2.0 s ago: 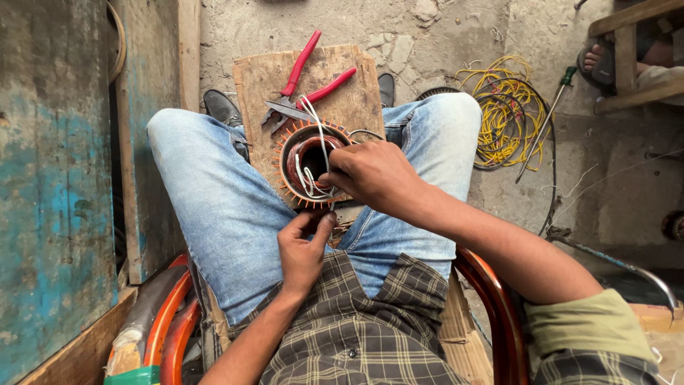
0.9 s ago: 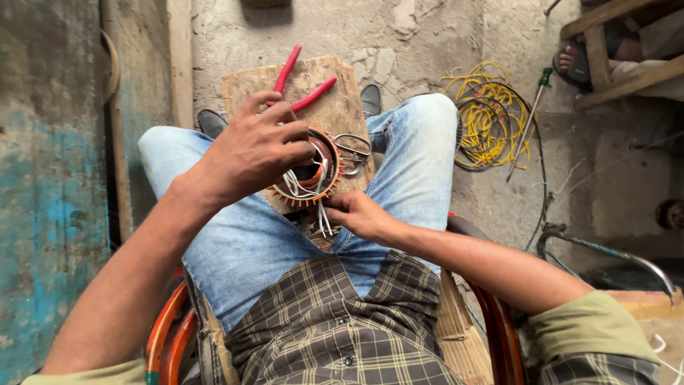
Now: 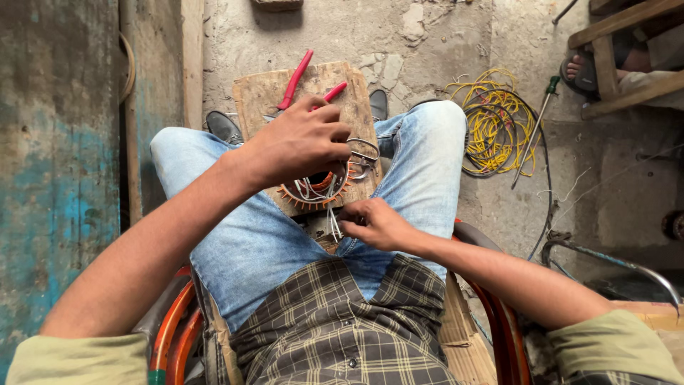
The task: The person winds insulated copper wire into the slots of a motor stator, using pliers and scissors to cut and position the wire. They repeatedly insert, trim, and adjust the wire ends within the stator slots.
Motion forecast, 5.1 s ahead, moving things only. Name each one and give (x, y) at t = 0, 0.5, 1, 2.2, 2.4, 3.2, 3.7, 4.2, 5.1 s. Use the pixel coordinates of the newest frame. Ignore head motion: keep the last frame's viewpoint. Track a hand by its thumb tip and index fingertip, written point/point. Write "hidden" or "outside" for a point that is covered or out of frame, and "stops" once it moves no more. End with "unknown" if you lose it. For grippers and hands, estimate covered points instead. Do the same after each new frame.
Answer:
left hand: (341, 164)/(338, 157) (329, 173)/(325, 168) (329, 175)/(334, 166) (335, 176)/(344, 169) (338, 173)/(342, 167) (333, 167)/(336, 162) (329, 161)/(328, 148) (340, 163)/(353, 157) (335, 167)/(339, 157)
right hand: (344, 226)/(344, 225) (366, 241)/(369, 235) (361, 238)/(365, 232) (334, 216)/(329, 214) (340, 217)/(336, 214) (350, 236)/(353, 229) (353, 238)/(350, 229) (339, 219)/(337, 218) (351, 236)/(347, 229)

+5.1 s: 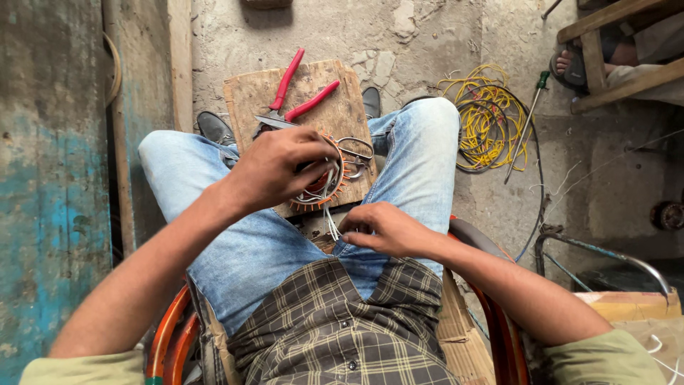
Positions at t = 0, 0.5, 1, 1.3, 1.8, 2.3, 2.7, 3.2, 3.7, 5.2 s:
left hand: (330, 169)/(334, 160) (328, 156)/(329, 143) (334, 166)/(332, 157) (328, 161)/(330, 150) (321, 155)/(322, 145) (325, 153)/(325, 140) (321, 153)/(323, 144) (318, 155)/(317, 142) (319, 155)/(327, 149) (325, 151)/(330, 143)
right hand: (347, 239)/(343, 231) (346, 176)/(351, 160) (347, 177)/(344, 168) (336, 170)/(337, 160) (328, 163)/(330, 144) (332, 166)/(333, 150) (333, 164)/(334, 153) (327, 166)/(332, 157) (338, 170)/(344, 168) (333, 226)/(334, 216)

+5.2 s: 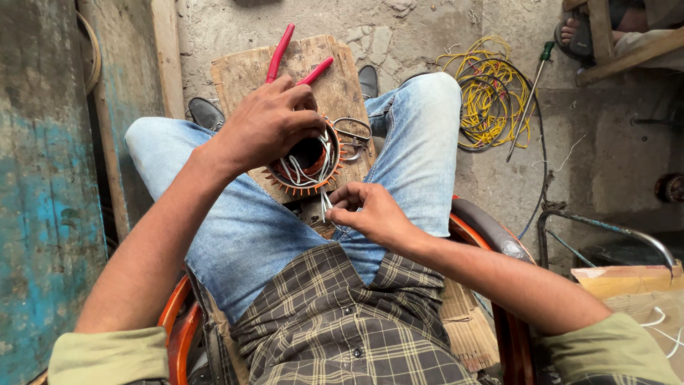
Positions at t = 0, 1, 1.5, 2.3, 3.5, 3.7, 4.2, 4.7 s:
right hand: (328, 213)/(329, 203) (330, 221)/(327, 214) (326, 221)/(324, 207) (328, 213)/(322, 197) (340, 211)/(340, 206) (342, 207)/(341, 204) (341, 206)/(340, 200) (339, 219)/(335, 209)

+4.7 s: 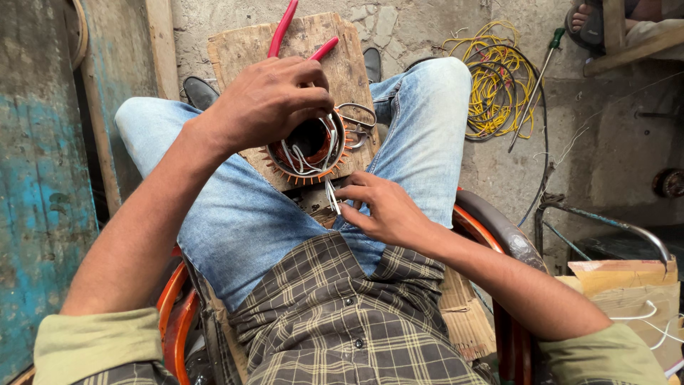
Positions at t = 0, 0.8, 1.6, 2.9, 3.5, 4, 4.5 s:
left hand: (322, 114)/(325, 104) (324, 130)/(336, 130) (328, 129)/(335, 122) (313, 127)/(323, 118) (314, 130)/(320, 123) (328, 115)/(324, 113) (323, 113)/(324, 109)
right hand: (344, 210)/(339, 199) (350, 221)/(354, 212) (343, 233)/(350, 221) (337, 138)/(341, 128) (335, 133)/(336, 123) stops

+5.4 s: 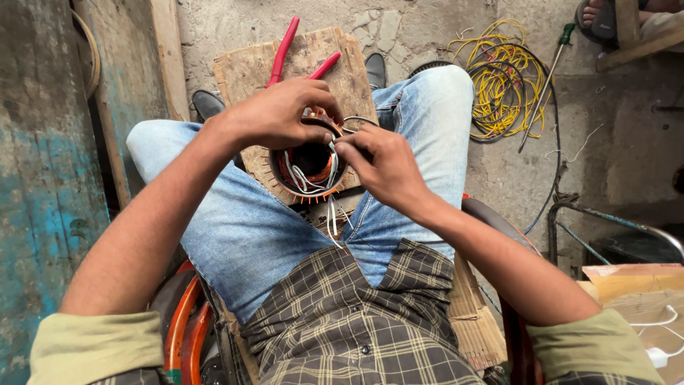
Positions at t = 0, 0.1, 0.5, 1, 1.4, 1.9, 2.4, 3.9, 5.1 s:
left hand: (328, 139)/(333, 121) (324, 139)/(335, 124) (325, 141)/(337, 120) (325, 138)/(337, 114) (324, 146)/(335, 135) (324, 142)/(341, 133) (326, 146)/(336, 131) (323, 142)/(329, 132) (331, 173)/(354, 146)
right hand: (338, 148)/(343, 147) (335, 153)/(341, 148) (334, 160)/(337, 148) (338, 164)/(332, 149) (338, 157)/(337, 148) (341, 160)/(341, 147) (339, 159)/(337, 147) (345, 176)/(331, 156) (343, 194)/(337, 162)

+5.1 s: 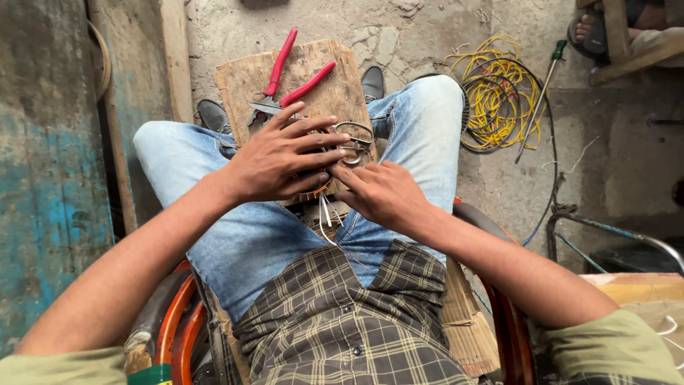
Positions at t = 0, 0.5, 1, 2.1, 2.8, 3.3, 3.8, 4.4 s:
orange finned motor stator with white leads: (308, 160) (304, 164) (308, 187) (303, 204) (299, 182) stops
thin copper wire piece: hidden hidden hidden hidden (327, 182) (307, 196) (336, 153) (342, 136)
left hand: (327, 179)/(349, 153) (289, 180)/(255, 152) (283, 159)/(298, 139) (290, 169)/(282, 137) (304, 196)/(307, 184) (273, 203)/(280, 198) (186, 171)/(198, 170) (133, 165)/(154, 175)
right hand: (338, 200)/(333, 168) (341, 183)/(340, 114) (329, 245)/(350, 179) outside (349, 189)/(343, 185) (367, 196)/(362, 195) (533, 93)/(514, 112) (560, 52)/(548, 71)

